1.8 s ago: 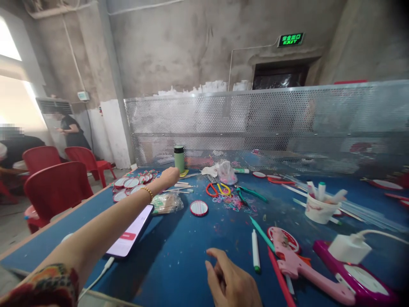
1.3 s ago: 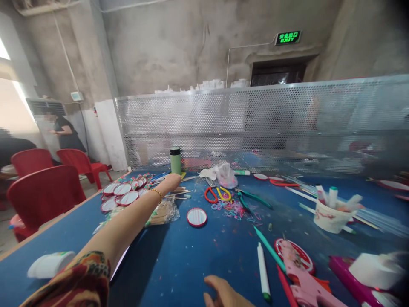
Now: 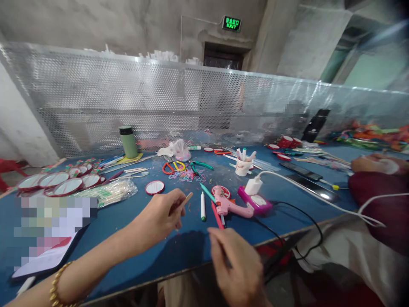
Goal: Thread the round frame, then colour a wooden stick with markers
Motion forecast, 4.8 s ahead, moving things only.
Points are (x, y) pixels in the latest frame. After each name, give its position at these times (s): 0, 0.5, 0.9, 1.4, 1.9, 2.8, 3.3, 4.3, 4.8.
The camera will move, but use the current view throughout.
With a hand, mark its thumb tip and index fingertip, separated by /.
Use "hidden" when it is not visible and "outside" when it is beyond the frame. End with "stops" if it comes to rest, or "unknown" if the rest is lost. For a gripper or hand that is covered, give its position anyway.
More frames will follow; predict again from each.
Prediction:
wooden craft stick: (185, 201) (172, 211) (173, 210) (168, 204) (161, 199) (154, 241) (156, 243) (157, 248) (161, 244)
white marker with green end: (203, 206) (203, 206) (203, 206) (204, 195) (207, 179) (196, 225) (196, 216) (194, 226) (194, 231)
left hand: (184, 209)/(186, 213) (176, 210)/(174, 207) (177, 209)/(176, 207) (172, 201)/(171, 200) (163, 187)/(162, 191) (161, 227)/(165, 235) (163, 228)/(166, 235) (164, 231)/(169, 245) (166, 231)/(172, 242)
right hand: (214, 239)/(207, 233) (215, 228)/(225, 231) (215, 216)/(220, 214) (195, 204)/(196, 211) (189, 173)/(188, 174) (181, 218)/(173, 215) (180, 211)/(177, 214) (176, 219)/(169, 224) (177, 222)/(169, 222)

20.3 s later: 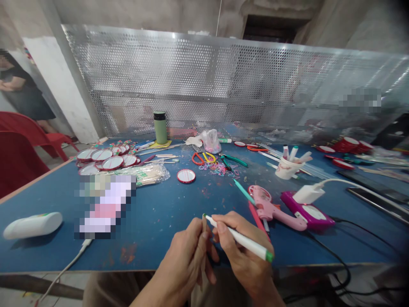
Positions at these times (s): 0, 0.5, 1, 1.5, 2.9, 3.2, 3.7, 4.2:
white marker with green end: (240, 237) (240, 236) (243, 237) (239, 238) (241, 238) (241, 238) (246, 239) (248, 240)
right hand: (222, 223)/(211, 223) (222, 222)/(213, 222) (224, 221)/(215, 221) (221, 224)/(211, 223) (223, 222)/(214, 224) (223, 223)/(214, 225) (225, 223)/(218, 221) (230, 224)/(220, 219)

